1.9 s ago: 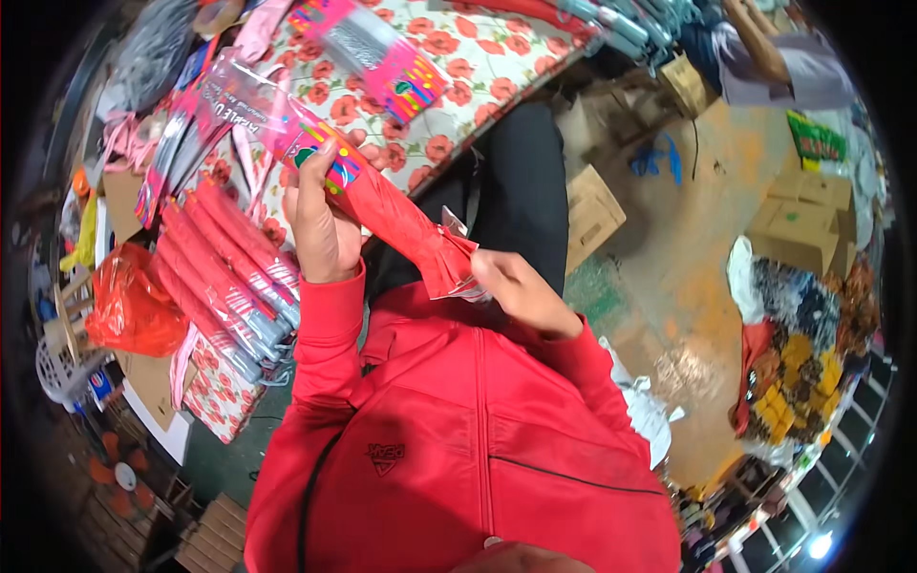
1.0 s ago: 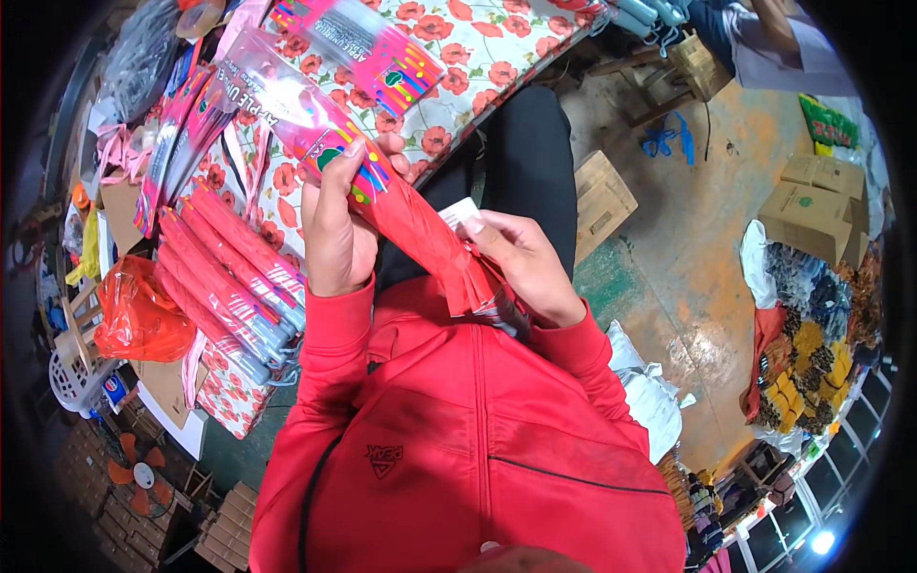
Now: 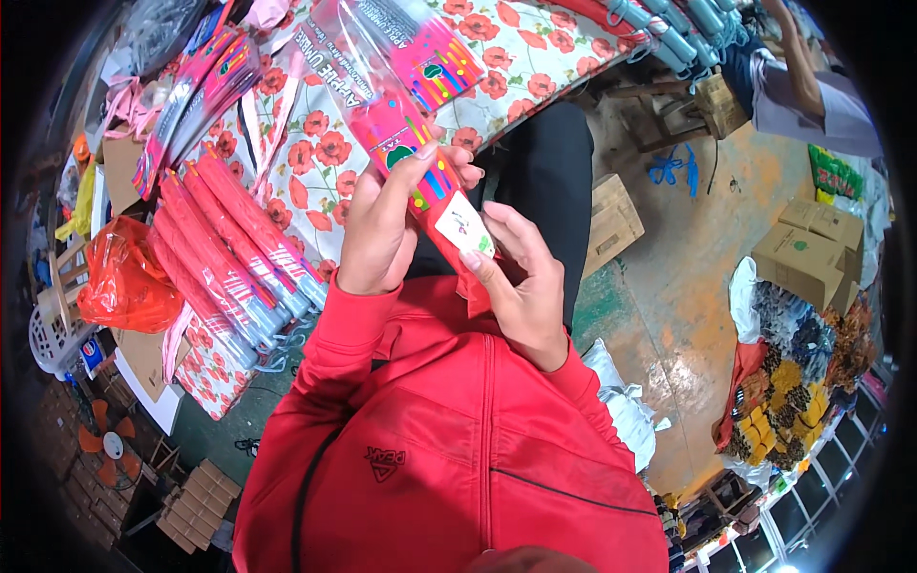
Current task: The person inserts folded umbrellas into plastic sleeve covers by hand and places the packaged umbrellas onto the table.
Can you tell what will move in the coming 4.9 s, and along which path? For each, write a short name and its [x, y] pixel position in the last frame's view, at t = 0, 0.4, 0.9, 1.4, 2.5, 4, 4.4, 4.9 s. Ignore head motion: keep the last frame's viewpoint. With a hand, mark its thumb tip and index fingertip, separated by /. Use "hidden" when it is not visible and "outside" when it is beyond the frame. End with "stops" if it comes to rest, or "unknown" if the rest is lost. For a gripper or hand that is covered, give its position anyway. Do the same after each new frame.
red folded umbrella with grey handle: [451, 229] [438, 223] [381, 190] [332, 202] [348, 200] [197, 285] [190, 297] [187, 287]
pink and clear plastic sleeve: [358, 83] [345, 110] [297, 143] [224, 123] [273, 163] [191, 277] [185, 289] [182, 281]
left hand: [431, 152]/[453, 140] [428, 175]/[438, 148] [378, 190]/[369, 161] [261, 237]/[260, 154] [289, 200]/[305, 162] [205, 347]/[171, 335] [191, 340]/[166, 332] [180, 290]/[163, 276]
right hand: [470, 260]/[475, 220] [466, 268]/[465, 226] [469, 298]/[481, 283] [407, 357]/[405, 358] [429, 301]/[439, 270] [346, 383]/[334, 354] [353, 368]/[346, 344] [380, 349]/[377, 323]

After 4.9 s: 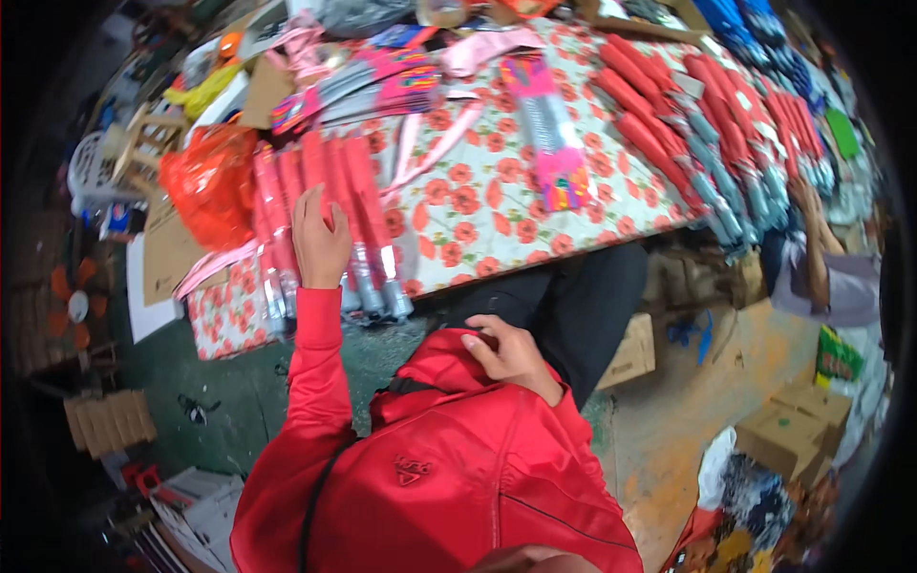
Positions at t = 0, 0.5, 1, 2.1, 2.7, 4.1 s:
red folded umbrella with grey handle: [669, 168] [669, 168] [669, 168] [658, 177] [646, 230] [566, 260]
pink and clear plastic sleeve: [545, 129] [550, 130] [539, 129] [526, 156] [524, 151] [527, 107]
left hand: [332, 207]/[324, 186] [569, 185]/[557, 199] [551, 150]/[552, 147] [527, 194]/[537, 190] [543, 176]/[552, 172] [527, 121]/[527, 113]
right hand: [472, 343]/[475, 325] [514, 335]/[516, 318] [626, 273]/[624, 265] [700, 233]/[713, 220] [650, 297]/[646, 302] [598, 371]/[621, 350]

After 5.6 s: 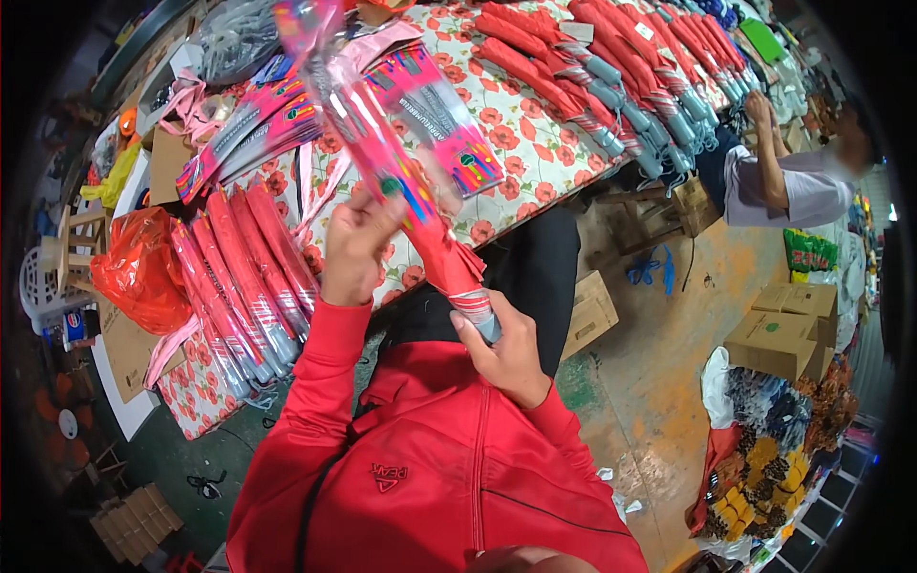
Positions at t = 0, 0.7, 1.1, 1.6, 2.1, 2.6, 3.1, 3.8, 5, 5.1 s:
red folded umbrella with grey handle: [423, 222] [396, 269] [421, 287] [427, 283] [426, 294] [386, 252] [387, 255] [379, 272] [234, 283] [237, 284]
pink and clear plastic sleeve: [358, 122] [285, 131] [329, 132] [349, 134] [342, 175] [341, 202] [350, 215] [347, 242] [229, 272] [232, 274]
left hand: [411, 216]/[416, 194] [395, 199]/[408, 179] [436, 204]/[441, 193] [457, 204]/[458, 191] [453, 229]/[463, 208] [437, 247]/[437, 223] [422, 256]/[416, 227] [392, 249]/[399, 244] [228, 326]/[207, 310] [231, 320]/[213, 302]
right hand: [468, 323]/[470, 299] [494, 313]/[483, 317] [504, 270]/[485, 259] [478, 284]/[489, 243] [479, 304]/[477, 268] [468, 325]/[475, 309] [462, 325]/[474, 308] [535, 316]/[529, 270] [390, 323]/[382, 308] [397, 323]/[388, 308]

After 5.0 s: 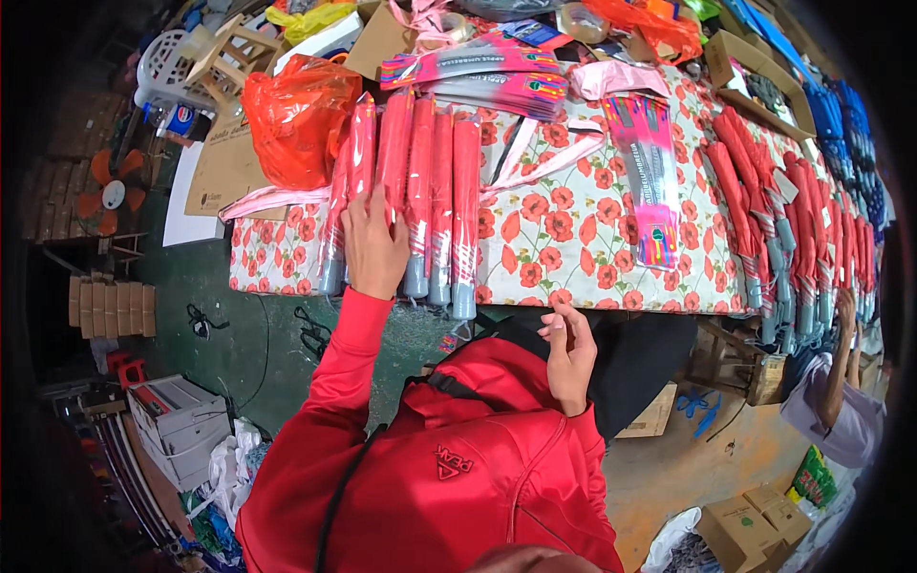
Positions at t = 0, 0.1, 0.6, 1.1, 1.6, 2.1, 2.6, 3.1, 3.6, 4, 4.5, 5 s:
red folded umbrella with grey handle: [735, 218] [735, 218] [735, 218] [735, 218] [735, 218] [735, 218] [735, 218] [727, 221] [684, 266] [705, 299] [641, 322] [640, 326]
pink and clear plastic sleeve: [648, 179] [648, 179] [648, 179] [647, 174] [648, 175] [635, 174] [620, 165] [634, 199] [648, 212] [661, 201] [685, 161] [675, 166]
left hand: [394, 225]/[382, 197] [402, 222]/[397, 195] [636, 239]/[620, 250] [663, 227]/[650, 231] [661, 216]/[657, 211] [655, 197]/[648, 189] [648, 195]/[644, 182] [644, 241]/[643, 235] [664, 265]/[664, 255] [695, 230]/[700, 229] [730, 202]/[734, 199] [720, 220]/[714, 213]
right hand: [555, 323]/[553, 306] [557, 326]/[556, 309] [572, 331]/[573, 316] [616, 345]/[617, 332] [641, 343]/[641, 332] [646, 339]/[645, 330] [741, 304]/[755, 292] [750, 276]/[762, 270] [673, 344]/[683, 335] [677, 392]/[679, 384] [635, 450]/[664, 437] [639, 438]/[670, 427]

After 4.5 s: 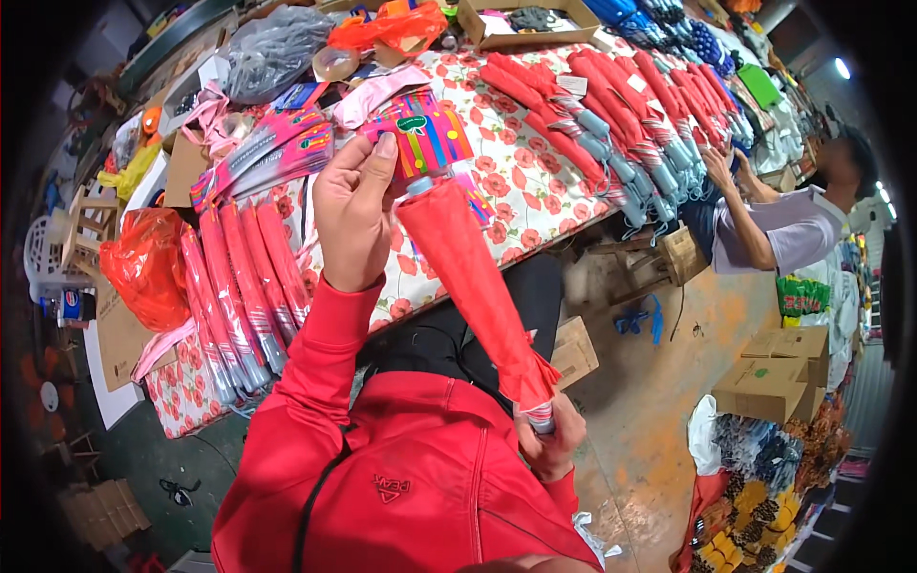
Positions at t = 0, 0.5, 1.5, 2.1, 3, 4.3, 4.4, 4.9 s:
red folded umbrella with grey handle: [480, 294] [482, 298] [408, 293] [434, 242] [450, 305] [452, 324] [453, 325] [460, 330]
pink and clear plastic sleeve: [420, 132] [420, 144] [405, 174] [475, 149] [501, 193] [459, 214] [459, 209] [473, 219]
left hand: [391, 147]/[404, 140] [400, 169]/[404, 165] [413, 208]/[439, 181] [494, 240]/[503, 221] [511, 263]/[516, 237] [472, 258]/[486, 253] [473, 255]/[486, 250] [487, 266]/[499, 261]
right hand: [522, 414]/[541, 388] [522, 400]/[543, 375] [515, 403]/[504, 379] [522, 342]/[521, 329] [523, 315]/[501, 312] [496, 324]/[499, 300] [493, 328]/[495, 304] [485, 336]/[492, 310]

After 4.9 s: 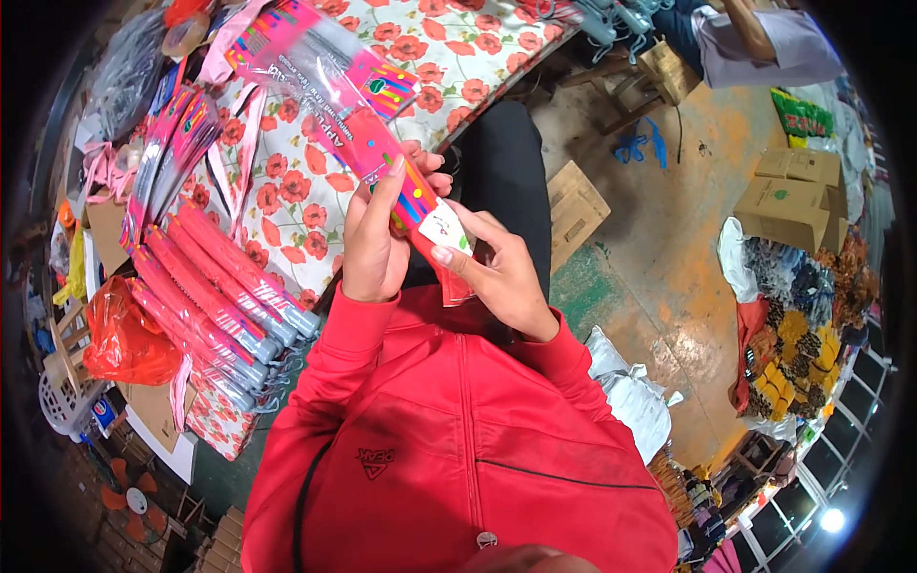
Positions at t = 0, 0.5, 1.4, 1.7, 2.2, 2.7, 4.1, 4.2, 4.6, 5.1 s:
red folded umbrella with grey handle: [434, 229] [477, 242] [406, 184] [434, 175] [410, 175] [397, 193] [170, 374] [168, 371] [166, 356] [177, 357]
pink and clear plastic sleeve: [344, 117] [380, 107] [305, 105] [368, 92] [342, 116] [355, 160] [164, 369] [162, 366] [159, 351] [169, 352]
left hand: [399, 167]/[420, 150] [444, 165]/[457, 147] [398, 157]/[395, 150] [444, 169]/[438, 151] [430, 166]/[438, 142] [391, 168]/[415, 143] [190, 390]/[166, 384] [178, 386]/[156, 383] [162, 354]/[145, 340] [171, 356]/[152, 345]
right hand: [442, 257]/[441, 215] [493, 249]/[469, 218] [485, 265]/[487, 241] [495, 287]/[485, 288] [493, 257]/[506, 238] [477, 307]/[472, 256] [346, 365]/[337, 326] [347, 365]/[339, 327] [342, 355]/[339, 323] [362, 363]/[359, 332]

